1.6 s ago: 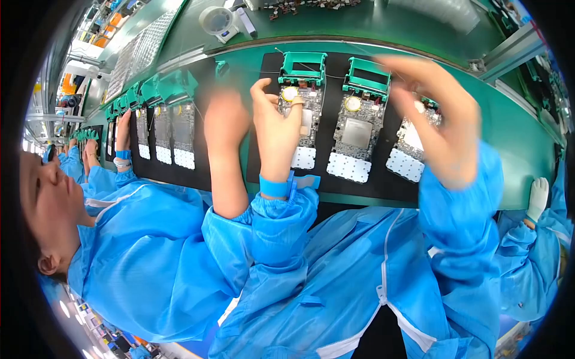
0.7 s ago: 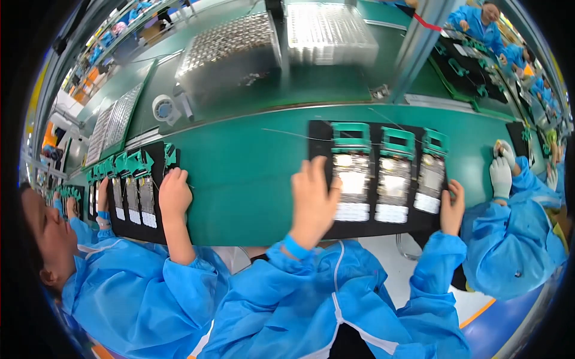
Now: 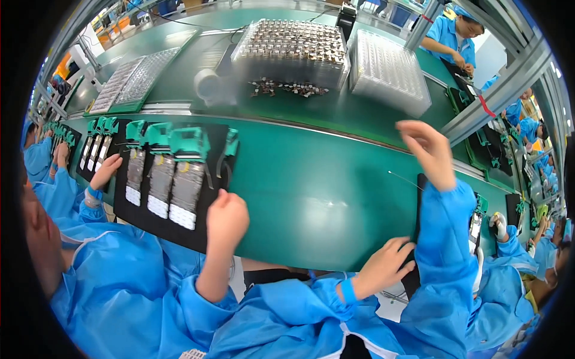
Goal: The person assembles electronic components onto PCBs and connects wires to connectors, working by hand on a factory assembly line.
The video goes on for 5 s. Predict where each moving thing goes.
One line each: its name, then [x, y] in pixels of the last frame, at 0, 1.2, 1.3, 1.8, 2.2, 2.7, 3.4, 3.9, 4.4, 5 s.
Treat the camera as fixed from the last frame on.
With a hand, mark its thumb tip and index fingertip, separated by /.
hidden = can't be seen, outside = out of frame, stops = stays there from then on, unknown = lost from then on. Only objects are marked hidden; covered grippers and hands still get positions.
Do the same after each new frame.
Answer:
black foam mat: [171, 184] [215, 211] [218, 209] [201, 201] stops
circuit board with green housing: [160, 172] [160, 172] [160, 172] [160, 172] [176, 182] [178, 184] [170, 181] [172, 181] [177, 184] [182, 181]
small camera module: hidden [330, 83] [346, 95] [311, 139] [203, 186] [203, 160] [201, 161] [202, 161] [195, 171] [193, 167]
left hand: [412, 264]/[413, 243] [146, 177]/[140, 179] [151, 174]/[145, 176] [179, 203]/[157, 184] [218, 201]/[195, 169] [206, 192]/[194, 164] [201, 186]/[194, 165] [197, 184]/[192, 164] [200, 182]/[192, 162] [201, 179]/[191, 166]
right hand: [407, 139]/[401, 124] [335, 78]/[332, 76] [352, 92]/[347, 86] [320, 137]/[312, 127] [211, 190]/[204, 179] [207, 164]/[204, 158] [209, 166]/[205, 160] [210, 164]/[206, 158] [206, 174]/[196, 166] [212, 171]/[195, 161]

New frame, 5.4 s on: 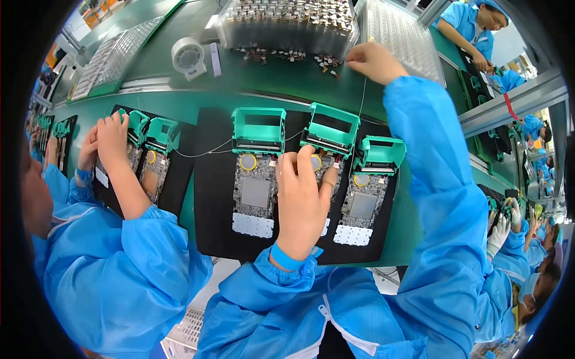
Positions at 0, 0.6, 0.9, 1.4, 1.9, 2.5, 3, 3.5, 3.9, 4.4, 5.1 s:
small camera module: [346, 61] [387, 39] [451, 133] [376, 163] stops
left hand: [332, 172]/[313, 150] [372, 218]/[370, 189] [371, 191]/[363, 156] [373, 189]/[362, 152] [373, 186]/[365, 159] [373, 185]/[365, 160] [373, 179]/[369, 166] stops
right hand: [349, 65]/[348, 59] [386, 38]/[385, 32] [454, 136]/[452, 125] [382, 169]/[379, 161] stops

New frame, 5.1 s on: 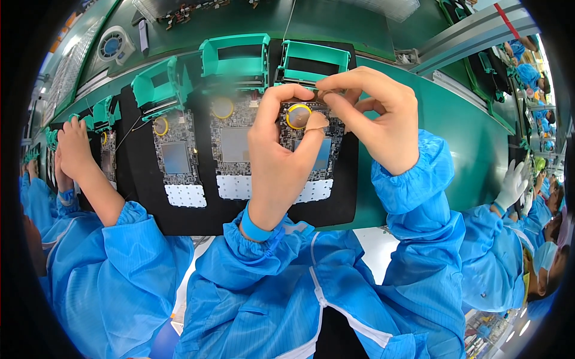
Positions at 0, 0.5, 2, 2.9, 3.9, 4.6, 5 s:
black foam mat: [243, 146] [243, 146] [243, 146] [243, 146] [231, 148] [451, 153] [438, 146]
circuit board with green housing: [235, 126] [235, 126] [235, 126] [235, 126] [247, 119] [465, 153] [457, 144]
circuit board with green housing: [310, 130] [311, 131] [312, 139] [308, 138] [317, 139] [483, 176] [473, 161]
small camera module: [320, 92] [320, 92] [309, 109] [310, 110] hidden hidden hidden
left hand: [318, 116]/[307, 94] [318, 116]/[307, 94] [315, 113]/[289, 98] [316, 124]/[288, 100] [147, 137]/[128, 139] [430, 178]/[400, 121] [369, 219]/[364, 193]

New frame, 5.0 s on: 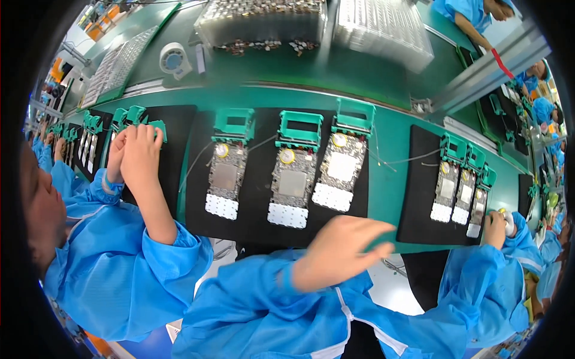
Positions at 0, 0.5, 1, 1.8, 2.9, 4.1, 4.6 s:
black foam mat: [449, 188] [488, 186] stops
circuit board with green housing: [226, 166] [237, 160] [237, 159] [239, 152] [244, 156] stops
circuit board with green housing: [293, 171] [293, 171] [293, 171] [293, 171] [299, 161] stops
small camera module: hidden [301, 42] [313, 45] [224, 158] [324, 137] [313, 135] [309, 136]
left hand: [382, 242]/[380, 222] [235, 153]/[218, 144] [241, 152]/[233, 143] [241, 145]/[233, 133] [308, 178]/[292, 143] [308, 154]/[297, 130] [305, 154]/[291, 129]
right hand: [490, 212]/[491, 208] [309, 45]/[307, 41] [317, 47]/[315, 42] [237, 158]/[229, 147] [331, 139]/[327, 127] [321, 135]/[315, 129] [316, 139]/[312, 133]

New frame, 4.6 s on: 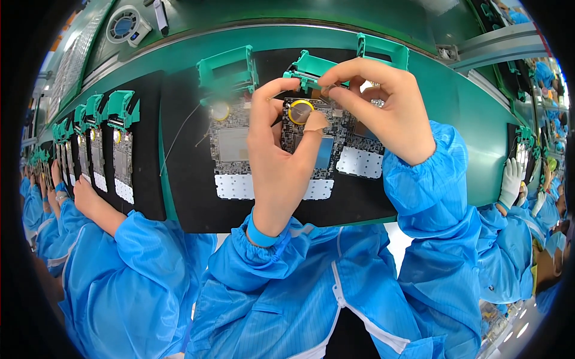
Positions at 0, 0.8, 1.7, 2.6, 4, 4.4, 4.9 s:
circuit board with green housing: [367, 118] [367, 118] [367, 118] [367, 118] [384, 110] [383, 112] [386, 116]
small camera module: [323, 90] hidden [312, 102] [314, 103] hidden hidden hidden
small camera module: hidden hidden hidden hidden [404, 79] [385, 72] [385, 75]
left hand: [321, 116]/[297, 83] [319, 115]/[295, 87] [316, 105]/[285, 89] [316, 116]/[287, 95] [375, 116]/[375, 66] [380, 103]/[375, 60] [387, 97]/[378, 75]

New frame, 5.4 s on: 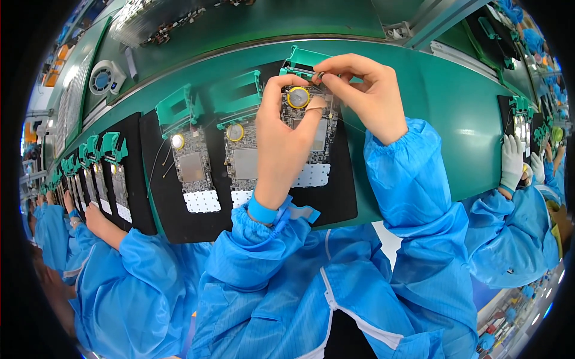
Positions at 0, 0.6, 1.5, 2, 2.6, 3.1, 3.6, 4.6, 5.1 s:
small camera module: [317, 77] [316, 77] [311, 85] [309, 91] [310, 81] [310, 86] [309, 87] hidden hidden
right hand: [326, 81]/[316, 70] [324, 78]/[316, 70] [321, 86]/[312, 78] [322, 91]/[311, 84] [319, 84]/[311, 73] [321, 88]/[311, 80] [322, 87]/[309, 79] [387, 111]/[383, 93] [349, 177]/[363, 160]

